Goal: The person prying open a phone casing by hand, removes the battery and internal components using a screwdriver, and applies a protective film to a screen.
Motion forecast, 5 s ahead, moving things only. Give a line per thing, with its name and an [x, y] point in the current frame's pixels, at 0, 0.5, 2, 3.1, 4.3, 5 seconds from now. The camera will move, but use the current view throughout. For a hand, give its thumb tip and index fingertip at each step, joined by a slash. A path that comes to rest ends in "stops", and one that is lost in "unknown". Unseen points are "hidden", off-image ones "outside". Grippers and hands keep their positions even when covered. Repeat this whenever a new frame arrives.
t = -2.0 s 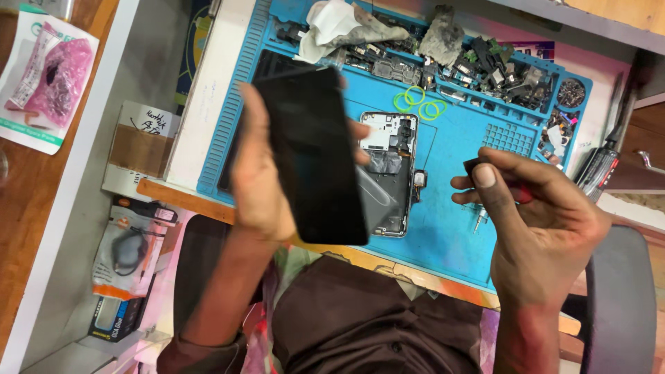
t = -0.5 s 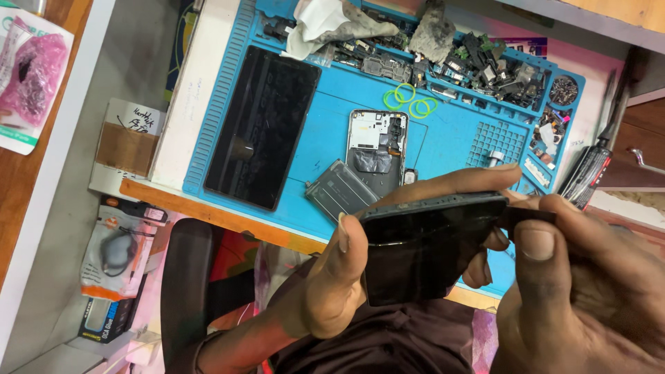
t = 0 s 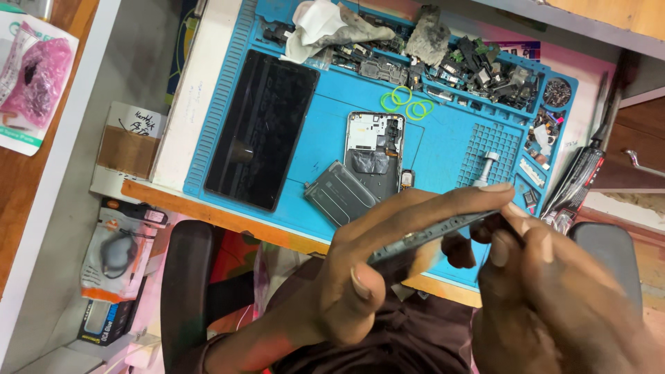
black smartphone with cracked screen: [434, 241] [445, 255] [482, 213] [474, 216] [451, 225] [457, 239]
small metal pry blade: [505, 222] [520, 227] [515, 243] [516, 243] hidden hidden
left hand: [350, 273]/[481, 200] [376, 287]/[488, 213] [503, 252]/[514, 228] [500, 249]/[512, 237] [495, 268]/[495, 241] [486, 273]/[492, 245]
right hand: [512, 246]/[515, 233] [518, 215]/[535, 200] [529, 244]/[554, 237] [533, 251]/[545, 245] [484, 277]/[510, 263] [500, 295]/[505, 260]

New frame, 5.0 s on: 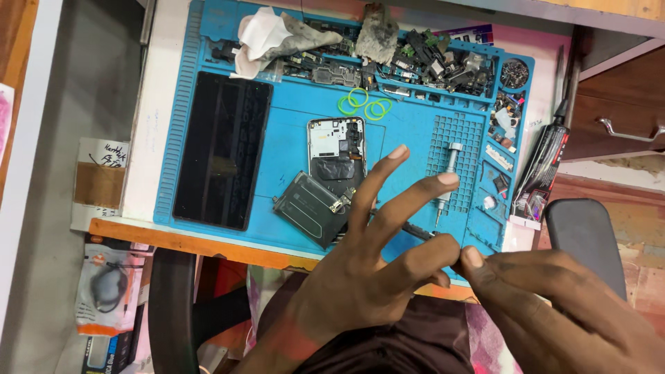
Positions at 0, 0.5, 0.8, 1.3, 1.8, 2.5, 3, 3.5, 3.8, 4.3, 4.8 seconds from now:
black smartphone with cracked screen: [418, 239] [432, 202] [433, 187] [438, 200] [410, 227] [393, 231] [395, 217] [393, 205] [394, 205] [433, 178] [416, 183]
small metal pry blade: hidden [491, 220] [492, 198] [475, 210] hidden hidden hidden hidden hidden [455, 169] hidden
left hand: [453, 269]/[447, 245] [469, 237]/[481, 194] [464, 203]/[492, 169] [460, 218]/[473, 177] [429, 237]/[420, 206] [397, 255]/[373, 246] [377, 235]/[375, 230] [388, 211]/[382, 197] [398, 207]/[383, 198] [419, 152]/[433, 114] [449, 185]/[422, 150]
right hand: [471, 290]/[469, 255] [496, 227]/[511, 203] [495, 213]/[510, 187] [489, 238]/[497, 216] [443, 248]/[453, 235] [425, 283]/[420, 253] [413, 255]/[423, 244] [431, 227]/[429, 208] [427, 235]/[428, 217] [446, 191]/[458, 166] [455, 195]/[463, 177]

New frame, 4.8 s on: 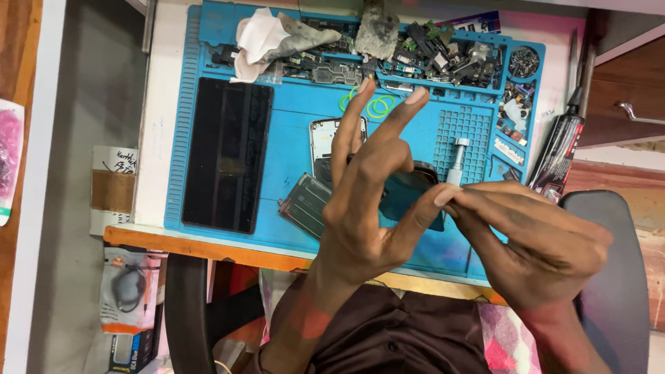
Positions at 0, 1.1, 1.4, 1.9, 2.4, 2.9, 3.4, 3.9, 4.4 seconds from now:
black smartphone with cracked screen: [410, 193] [408, 225] [414, 230] [431, 241] [462, 239] [438, 227] [440, 242] [444, 245] [446, 245]
small metal pry blade: hidden [508, 154] [487, 118] stops
black and red glue tube: [557, 154] [557, 154] [557, 154] [603, 145] [430, 72] [466, 84] stops
clear plastic film: hidden hidden hidden hidden hidden hidden hidden [568, 212] [566, 228]
left hand: [446, 194]/[415, 160] [453, 222]/[416, 211] [477, 233]/[441, 232] [497, 246]/[474, 259] [509, 249]/[511, 265] [509, 236]/[489, 241] [506, 240]/[491, 264] [503, 238]/[489, 262] [508, 240]/[494, 264]
right hand: [455, 202]/[462, 184] [517, 165]/[519, 141] [535, 131]/[550, 101] [580, 139]/[631, 95] [437, 101]/[429, 48] [557, 190]/[584, 183] [563, 182]/[560, 177] [548, 255]/[552, 173] [583, 239]/[580, 215]

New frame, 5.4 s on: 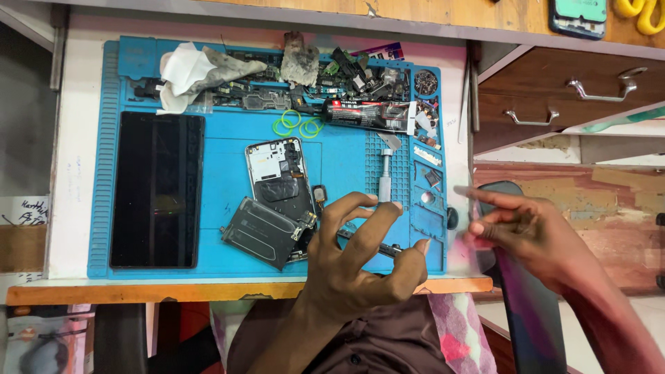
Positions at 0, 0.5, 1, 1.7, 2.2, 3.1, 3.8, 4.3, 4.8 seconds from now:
black smartphone with cracked screen: [374, 244] [375, 247] [375, 247] [376, 213] [369, 213] [385, 206] stops
clear plastic film: [464, 216] [465, 210] [471, 212] [544, 201] [488, 188] [509, 256] [498, 261] [491, 256] [487, 252]
left hand: [418, 238]/[414, 252] [421, 240]/[411, 259] [421, 237]/[411, 259] [424, 224]/[413, 216] [423, 231]/[401, 207] [425, 218]/[422, 197] [420, 214]/[417, 193] [418, 215]/[415, 192] [421, 211]/[417, 184]
right hand: [469, 231]/[459, 196] [483, 220]/[477, 189] [475, 217]/[474, 204] [539, 176]/[566, 155] [472, 189]/[477, 172] [521, 248]/[506, 232] [507, 258]/[498, 238] [505, 255]/[499, 238] [501, 248]/[489, 230]

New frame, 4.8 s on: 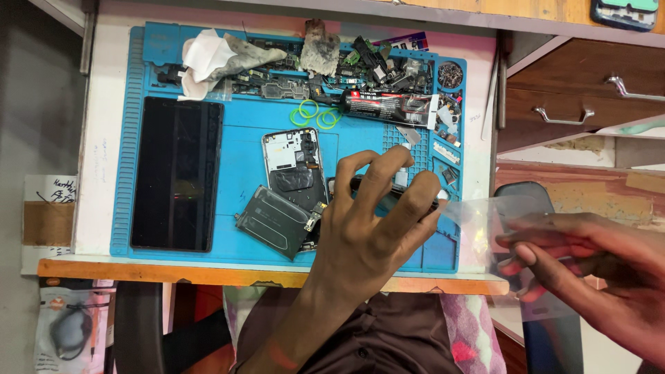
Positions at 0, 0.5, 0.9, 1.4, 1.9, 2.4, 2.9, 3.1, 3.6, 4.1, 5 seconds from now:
black smartphone with cracked screen: [395, 197] [424, 185] [393, 185] [395, 195] [391, 198] [400, 205] [402, 213] [405, 218] [402, 220] [405, 223] [426, 219]
clear plastic film: [509, 255] [500, 215] [462, 154] [455, 151] [457, 159] [466, 167] [489, 207] [486, 211] [486, 205] [466, 203] [447, 166]
left hand: [437, 208]/[433, 180] [468, 214]/[436, 150] [390, 127]/[418, 115] [369, 121]/[430, 126] [377, 135]/[435, 166] [388, 150]/[442, 189] [391, 170]/[447, 170] [397, 174]/[447, 170] [390, 182]/[440, 181] [392, 180]/[445, 211] [410, 211]/[415, 172]
right hand: [525, 252]/[513, 231] [500, 189]/[484, 177] [456, 121]/[444, 128] [443, 131]/[443, 135] [435, 144]/[438, 131] [440, 165]/[437, 157] [459, 187]/[461, 172] [452, 195]/[448, 182] [448, 192]/[441, 186] [427, 193]/[423, 177] [417, 175]/[405, 166]

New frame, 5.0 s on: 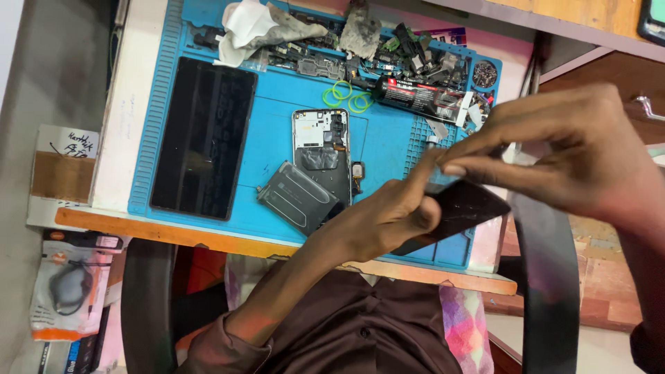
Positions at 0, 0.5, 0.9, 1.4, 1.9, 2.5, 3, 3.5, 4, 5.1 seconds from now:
black smartphone with cracked screen: [455, 213] [425, 209] [414, 209] [407, 218] [403, 220] [404, 218] [405, 202] [399, 211] [401, 218] [424, 202]
clear plastic film: [494, 161] [490, 156] [469, 159] [453, 177] [451, 189] [452, 174] [428, 155] [435, 160] [439, 167] [466, 155]
left hand: [444, 203]/[448, 166] [417, 176]/[408, 169] [394, 182]/[388, 174] [385, 205]/[382, 180] [382, 211]/[379, 180] [377, 215]/[383, 190] [366, 216]/[370, 199] [370, 203]/[371, 192] [373, 202]/[369, 197] [394, 196]/[388, 189]
right hand: [460, 167]/[449, 156] [519, 187]/[515, 181] [482, 190]/[474, 195] [474, 204]/[470, 189] [473, 211]/[473, 194] [488, 207]/[481, 196] [439, 177]/[438, 173] [472, 201]/[470, 194] [464, 196]/[455, 199] [490, 179]/[474, 195]

